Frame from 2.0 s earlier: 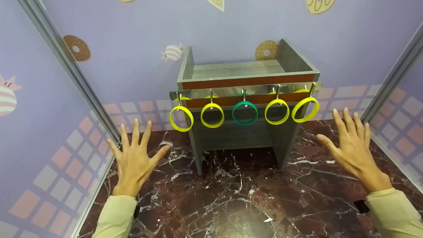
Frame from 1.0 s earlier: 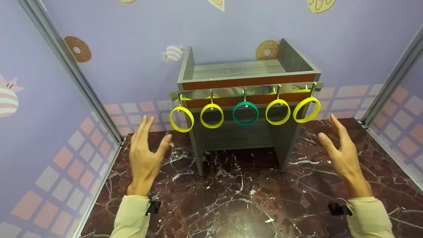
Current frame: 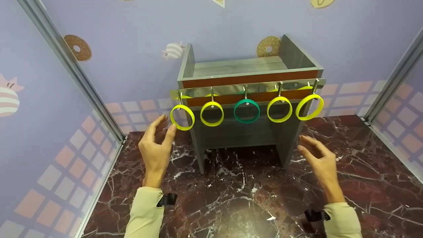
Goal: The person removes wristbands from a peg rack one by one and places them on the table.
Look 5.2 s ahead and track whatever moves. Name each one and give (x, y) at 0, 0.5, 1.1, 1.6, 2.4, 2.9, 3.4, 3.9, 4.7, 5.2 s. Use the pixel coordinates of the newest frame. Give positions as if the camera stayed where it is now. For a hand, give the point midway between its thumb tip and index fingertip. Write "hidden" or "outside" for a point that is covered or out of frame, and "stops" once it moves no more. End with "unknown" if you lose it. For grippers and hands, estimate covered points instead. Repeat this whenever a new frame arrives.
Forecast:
yellow wristband: (182, 118) (182, 118) (183, 118) (183, 117) (174, 130) (173, 144) (178, 153) (184, 161) (187, 170) (187, 170)
left hand: (168, 118) (169, 117) (172, 117) (170, 113) (160, 128) (161, 142) (167, 150) (174, 158) (176, 167) (178, 168)

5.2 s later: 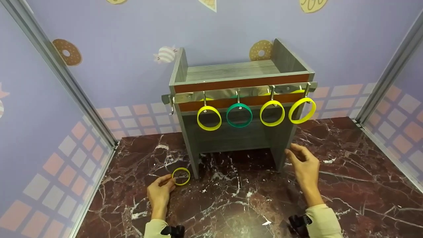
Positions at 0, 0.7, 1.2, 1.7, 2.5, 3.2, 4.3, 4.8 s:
left hand: (171, 174) (171, 174) (171, 172) (171, 162) (174, 138) (187, 126) (196, 118) (190, 119)

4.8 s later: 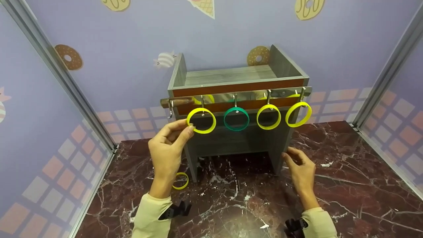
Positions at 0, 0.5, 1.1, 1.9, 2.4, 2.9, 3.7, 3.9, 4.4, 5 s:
yellow wristband: (202, 121) (186, 132) (170, 144) (162, 156) (161, 164) (160, 173) (161, 182) stops
left hand: (188, 122) (172, 134) (159, 147) (152, 158) (152, 165) (150, 174) (151, 182) (152, 183) (150, 181) (167, 162)

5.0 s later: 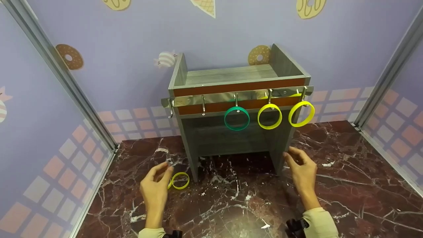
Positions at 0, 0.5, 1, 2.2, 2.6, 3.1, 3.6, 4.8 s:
green wristband: (237, 118) (237, 118) (237, 118) (237, 119) (238, 119) (226, 132) (195, 151) (154, 172)
left hand: (168, 162) (194, 141) (217, 125) (225, 117) (224, 116) (212, 131) (183, 152) (143, 171)

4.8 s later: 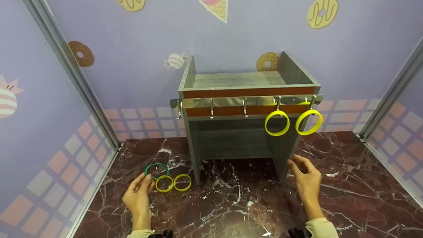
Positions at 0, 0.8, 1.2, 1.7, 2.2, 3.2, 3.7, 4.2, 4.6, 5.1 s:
green wristband: (157, 172) (146, 182) (145, 185) stops
left hand: (146, 171) (136, 183) (135, 185) (137, 187) (136, 177) (185, 150) (191, 152) stops
right hand: (288, 156) (288, 156) (289, 156) (289, 156) (289, 156) (288, 156) (288, 156) (290, 156) (302, 144) (310, 131)

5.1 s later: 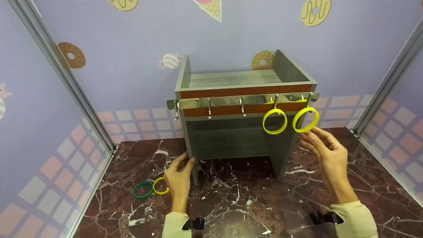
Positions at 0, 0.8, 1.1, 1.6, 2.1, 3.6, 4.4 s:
yellow wristband: (305, 120) (305, 120) (304, 119) (315, 112) (336, 115) (300, 162) (293, 174)
right hand: (307, 128) (308, 124) (312, 120) (324, 114) (344, 120) (306, 160) (299, 171)

